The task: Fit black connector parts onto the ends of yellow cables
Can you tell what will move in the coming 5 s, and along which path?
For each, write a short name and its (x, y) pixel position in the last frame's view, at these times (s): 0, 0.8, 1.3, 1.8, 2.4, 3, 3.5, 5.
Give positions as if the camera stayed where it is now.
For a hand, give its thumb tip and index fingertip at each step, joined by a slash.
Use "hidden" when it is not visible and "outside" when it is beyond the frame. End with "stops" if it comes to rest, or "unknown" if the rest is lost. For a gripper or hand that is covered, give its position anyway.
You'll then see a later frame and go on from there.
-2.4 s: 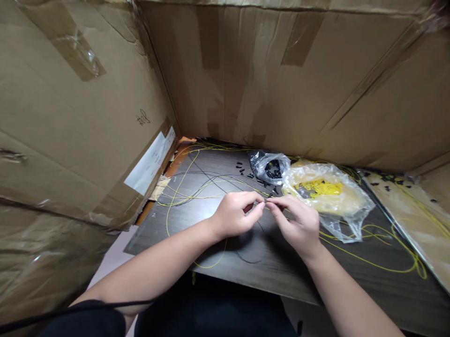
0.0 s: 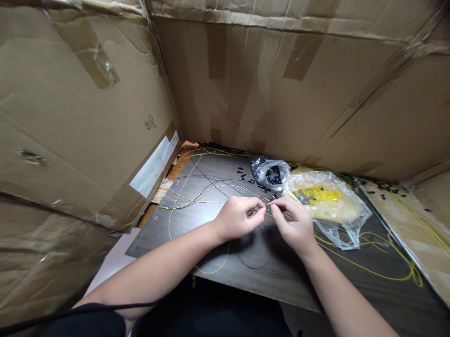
thin yellow cable: (229, 248) (228, 247) (229, 247) (229, 247) (228, 247) (230, 247) (233, 246) (239, 245)
small black connector: hidden hidden hidden hidden (249, 178) (270, 199) (267, 206) (272, 213)
left hand: (264, 212)/(265, 214) (259, 210)/(261, 213) (258, 209)/(260, 212) (258, 210)/(261, 213) (258, 209)/(261, 213) (262, 207)/(261, 212) (265, 209)/(264, 213) (274, 214)/(269, 220)
right hand: (274, 206)/(270, 208) (254, 182)/(251, 181) (255, 180)/(253, 180) (254, 179)/(251, 180) (253, 178)/(251, 179) (277, 203)/(270, 200) (271, 213)/(267, 207) (275, 215)/(273, 215)

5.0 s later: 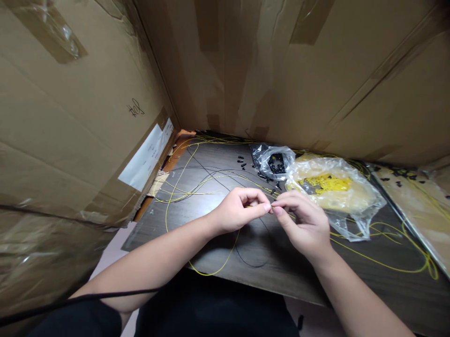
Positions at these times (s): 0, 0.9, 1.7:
thin yellow cable: (236, 242) (229, 243) (226, 243)
left hand: (274, 208)/(269, 214) (265, 208)/(266, 209) (263, 208)/(263, 209)

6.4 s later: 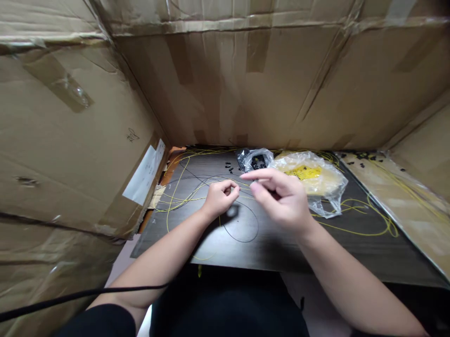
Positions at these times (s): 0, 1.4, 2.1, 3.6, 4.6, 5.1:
thin yellow cable: (219, 223) (217, 230) stops
left hand: (238, 189)/(238, 193) (242, 194)/(245, 194) (243, 194)/(245, 192) (244, 195)/(243, 194) (243, 192)/(246, 190) (244, 194)/(248, 191)
right hand: (253, 189)/(241, 181) (248, 190)/(246, 189) (249, 192)/(250, 193) (248, 195)/(247, 192) stops

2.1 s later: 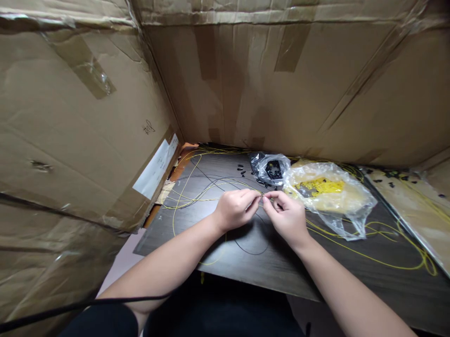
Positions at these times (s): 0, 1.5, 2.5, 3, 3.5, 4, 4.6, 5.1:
thin yellow cable: (226, 238) (226, 239) (226, 238) (228, 239) (227, 242) (226, 240) (227, 243) (231, 247)
small black connector: (262, 197) (260, 198) (262, 194) (263, 197) (262, 199) hidden hidden (269, 208)
left hand: (258, 201)/(260, 199) (258, 202)/(258, 201) (259, 200)/(261, 198) (259, 202)/(264, 199) (258, 202)/(261, 201) (253, 197)/(256, 195) (259, 205)/(263, 203) (270, 217)/(269, 220)
right hand: (265, 200)/(265, 201) (264, 204)/(262, 200) (266, 200)/(263, 195) (267, 202)/(264, 197) (265, 206)/(257, 208) (266, 205)/(254, 200) (276, 189)/(271, 175) (270, 197)/(257, 183)

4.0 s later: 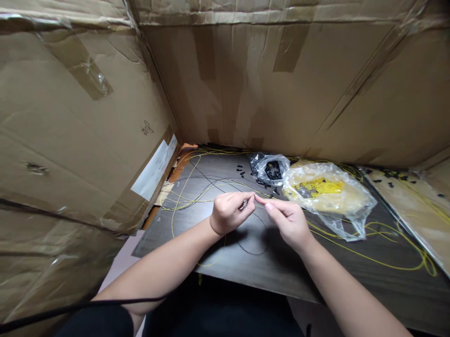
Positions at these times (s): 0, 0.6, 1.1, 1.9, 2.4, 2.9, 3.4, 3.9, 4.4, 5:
thin yellow cable: (225, 242) (226, 245) (230, 249) (228, 247) (225, 246) stops
small black connector: hidden hidden (268, 209) (265, 204) (265, 201) (267, 198) (265, 202) stops
left hand: (252, 199)/(255, 196) (258, 206)/(262, 204) (270, 218)/(269, 221) (262, 209)/(264, 208) (258, 205)/(262, 202) (257, 203)/(260, 199) (260, 208)/(264, 207) (258, 203)/(260, 199) (258, 205)/(260, 201) (259, 205)/(263, 202)
right hand: (265, 206)/(253, 201) (275, 190)/(270, 175) (270, 198)/(256, 184) (266, 207)/(269, 206) (267, 202)/(263, 200) (272, 198)/(267, 196) (267, 202)/(266, 200) (265, 203)/(261, 198) (263, 206)/(264, 203) (263, 204)/(263, 202)

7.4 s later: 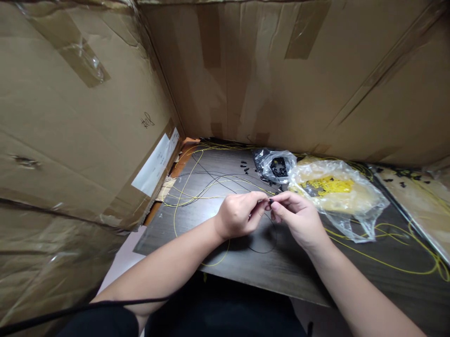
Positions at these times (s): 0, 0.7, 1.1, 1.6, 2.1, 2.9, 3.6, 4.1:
thin yellow cable: (229, 246) (228, 246) (231, 246) (234, 243) (233, 242) (234, 238) (230, 234) (231, 232)
small black connector: (271, 201) (269, 201) (270, 200) (272, 196) (270, 197) (274, 194) stops
left hand: (264, 206)/(269, 203) (260, 205)/(261, 210) (266, 205)/(266, 208) (269, 196)/(266, 205) (272, 199)/(264, 206) (269, 197)/(266, 203) (271, 197)/(263, 203) (273, 197)/(264, 202)
right hand: (271, 206)/(269, 203) (270, 207)/(269, 203) (273, 204)/(270, 200) (275, 200)/(272, 197) (272, 202)/(269, 199) (277, 198)/(273, 196) (279, 197)/(274, 193) (278, 196)/(276, 199)

